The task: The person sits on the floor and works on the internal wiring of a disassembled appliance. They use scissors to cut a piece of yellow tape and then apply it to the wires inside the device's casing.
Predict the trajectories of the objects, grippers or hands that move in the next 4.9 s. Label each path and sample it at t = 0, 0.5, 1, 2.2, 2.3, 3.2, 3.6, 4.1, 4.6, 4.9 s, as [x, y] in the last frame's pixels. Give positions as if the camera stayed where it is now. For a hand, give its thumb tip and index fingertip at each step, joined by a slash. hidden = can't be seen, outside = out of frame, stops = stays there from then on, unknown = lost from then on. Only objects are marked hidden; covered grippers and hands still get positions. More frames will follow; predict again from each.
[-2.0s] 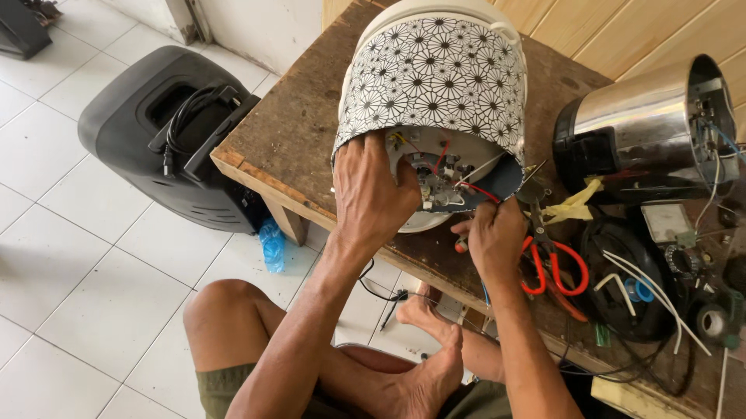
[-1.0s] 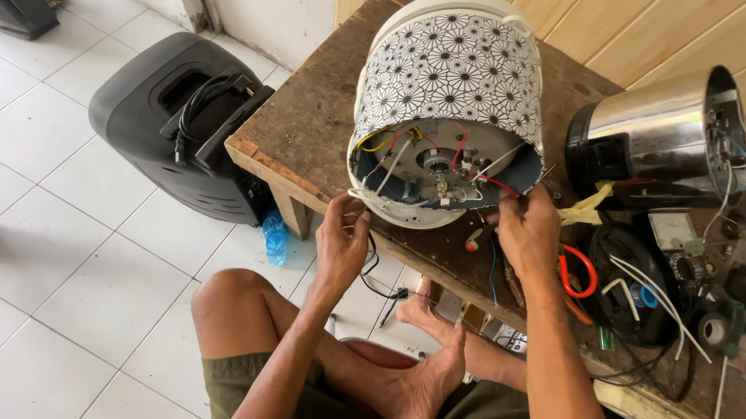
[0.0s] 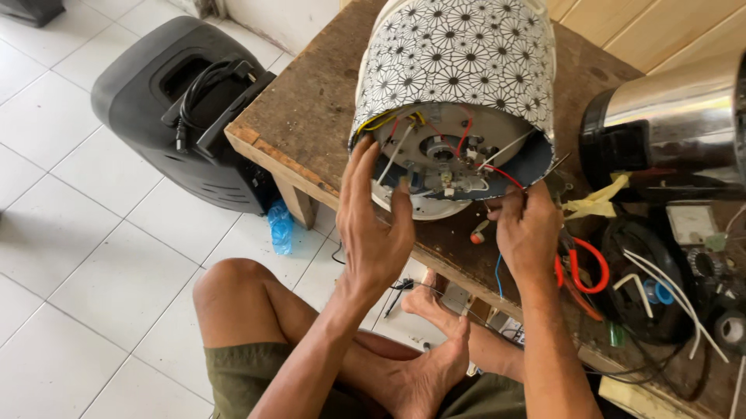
white patterned rice cooker: [455, 98] [455, 99] [453, 100] [456, 101] [456, 102] [454, 103] [480, 108] stops
long strip of yellow masking tape: [596, 203] [596, 203] [596, 203] [596, 203] [596, 203] [596, 203] [596, 203] [596, 203] [634, 199] [627, 238]
left hand: [399, 184]/[372, 143] [384, 168]/[364, 132] [374, 167]/[362, 138] [371, 177]/[370, 129] [376, 179]/[370, 171] [364, 174]/[377, 154] [392, 188]/[385, 143] [513, 288]/[526, 258] [475, 285]/[485, 253] [583, 300]/[537, 226]
right hand: [515, 192]/[507, 191] [557, 192]/[583, 165] [407, 156]/[408, 104] [422, 172]/[396, 145] [421, 174]/[397, 147] [420, 173]/[376, 139] [455, 272]/[444, 234] [635, 256]/[650, 239] [655, 213]/[652, 207] [651, 242]/[650, 236]

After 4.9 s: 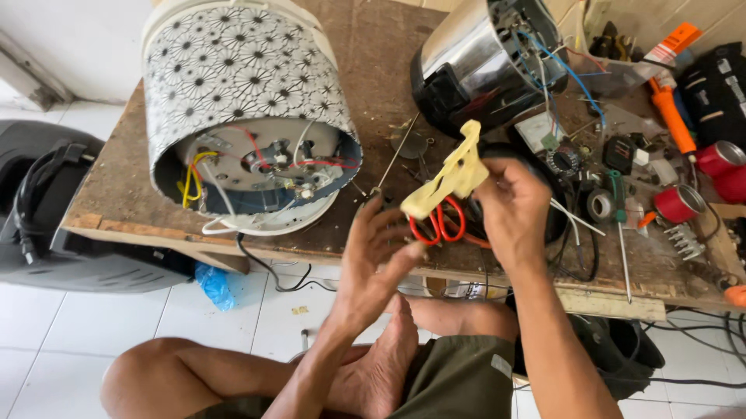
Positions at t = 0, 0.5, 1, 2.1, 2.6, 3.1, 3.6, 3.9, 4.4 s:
long strip of yellow masking tape: [452, 176] [414, 217] [429, 217] [394, 229] [388, 244] [384, 250] [384, 235] [382, 246] [388, 233]
left hand: [421, 249]/[378, 197] [351, 209]/[343, 189] [348, 227]/[337, 201] [354, 253]/[342, 218] [378, 263]/[375, 256] [373, 255]/[371, 254] [381, 264]/[376, 266] [366, 269]/[362, 269] [345, 255]/[339, 248]
right hand: [473, 171]/[473, 165] [432, 226]/[428, 226] [480, 193]/[473, 204] [416, 240]/[416, 215] [402, 266]/[406, 229] [396, 273]/[395, 235] [412, 246]/[423, 217] [423, 235]/[440, 202] [440, 244]/[445, 212]

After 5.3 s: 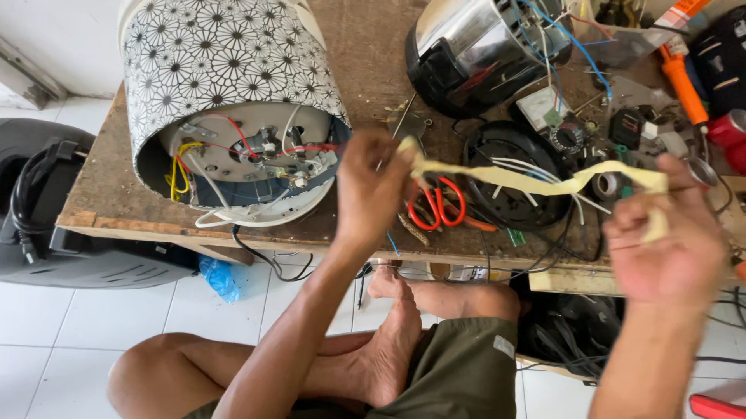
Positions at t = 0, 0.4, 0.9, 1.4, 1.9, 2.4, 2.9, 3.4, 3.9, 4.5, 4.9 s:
long strip of yellow masking tape: [536, 184] [483, 167] [464, 178] [443, 179] [450, 173] [435, 179] [412, 175] [427, 188] [427, 198] [428, 201] [411, 168]
red-handled scissors: [430, 192] [430, 192] [430, 192] [430, 192] [430, 192] [430, 192] [422, 183] [457, 217] [462, 297] [401, 267] [422, 227]
left hand: [407, 149]/[396, 138] [434, 185]/[423, 125] [412, 259]/[408, 253] [401, 266]/[397, 271] [384, 273]/[387, 273] [389, 246]/[393, 251] [362, 230]/[370, 231] [360, 217]/[367, 218] [364, 211]/[370, 215] [352, 230]/[361, 228] [333, 235]/[338, 230]
right hand: [660, 205]/[667, 156] [465, 237]/[480, 205] [418, 246]/[429, 205] [432, 204]/[449, 179] [448, 190]/[468, 164] [427, 207]/[431, 187] [429, 223]/[426, 188] [468, 239]/[461, 206] [466, 320]/[453, 289] [386, 275]/[386, 267] [406, 232]/[424, 209]

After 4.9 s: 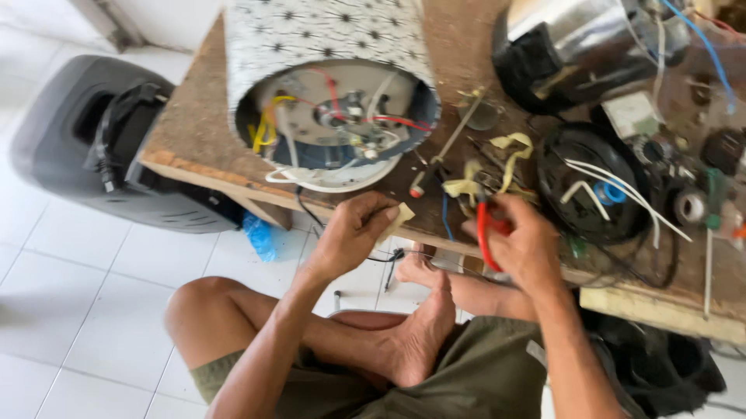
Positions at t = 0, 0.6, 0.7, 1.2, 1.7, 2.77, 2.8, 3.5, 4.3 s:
short piece of yellow masking tape: [396, 220] [355, 227] [342, 230] [316, 188] [269, 131] [275, 137] [274, 137] hidden hidden
red-handled scissors: [485, 219] [479, 191] stops
left hand: [395, 211]/[400, 207] [338, 222]/[327, 196] [328, 230]/[309, 192] [320, 226]/[270, 186] [264, 187]/[240, 162] [270, 162]/[259, 117] [270, 163]/[261, 117] [250, 159]/[254, 113] [228, 163]/[246, 129]
right hand: [466, 222]/[487, 202] [383, 232]/[385, 241] [357, 219]/[357, 249] [340, 228]/[338, 230] [284, 163]/[292, 176] [264, 113]/[270, 120] [263, 114]/[270, 121] [260, 151]/[244, 103] [245, 175]/[274, 100]

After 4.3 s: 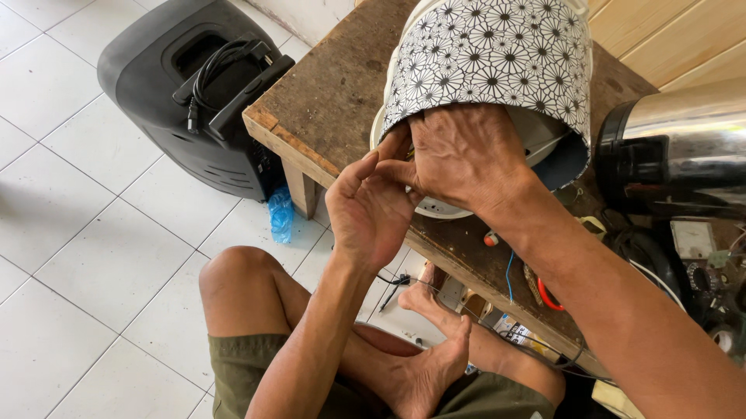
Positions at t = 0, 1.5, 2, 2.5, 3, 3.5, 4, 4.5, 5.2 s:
white patterned rice cooker: [487, 102] [503, 100] [504, 102] [503, 98] [499, 96] [500, 96] [503, 97] [502, 94] [506, 100]
left hand: [375, 155]/[403, 131] [396, 122]/[398, 98] [398, 127]/[400, 106] [394, 125]/[400, 101] [426, 155]/[410, 137] [423, 152]/[427, 120] [427, 156]/[432, 135] [417, 164]/[433, 130] [399, 141]/[407, 86]
right hand: [367, 168]/[418, 110] [422, 124]/[429, 146] [455, 148]/[448, 157] [450, 146]/[442, 127] [467, 123]/[455, 100] [463, 131]/[441, 104] [452, 133]/[432, 112] [407, 106]/[444, 132] [420, 126]/[445, 141]

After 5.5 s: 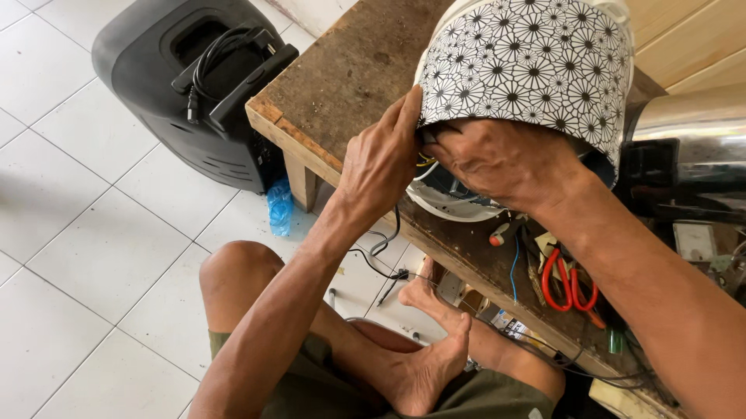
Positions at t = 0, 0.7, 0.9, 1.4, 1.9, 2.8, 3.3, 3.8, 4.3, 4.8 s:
white patterned rice cooker: [522, 107] [522, 109] [525, 111] [537, 113] [537, 116] [534, 116] [537, 120] [538, 119] [538, 119] [529, 116]
left hand: [409, 139]/[417, 86] [409, 137]/[421, 91] [405, 138]/[424, 90] [406, 132]/[429, 93] [482, 148]/[460, 122] [492, 157]/[453, 117] [513, 122]/[482, 151] [493, 147]/[478, 120] [475, 171]/[455, 117] [432, 185]/[413, 136]
right hand: [437, 143]/[447, 142] [441, 116]/[452, 149] [454, 135]/[457, 163] [438, 179]/[450, 171] [620, 136]/[634, 69] [631, 139]/[627, 76] [628, 139]/[628, 80] [629, 135]/[625, 81] [633, 136]/[624, 81] [636, 137]/[623, 78]

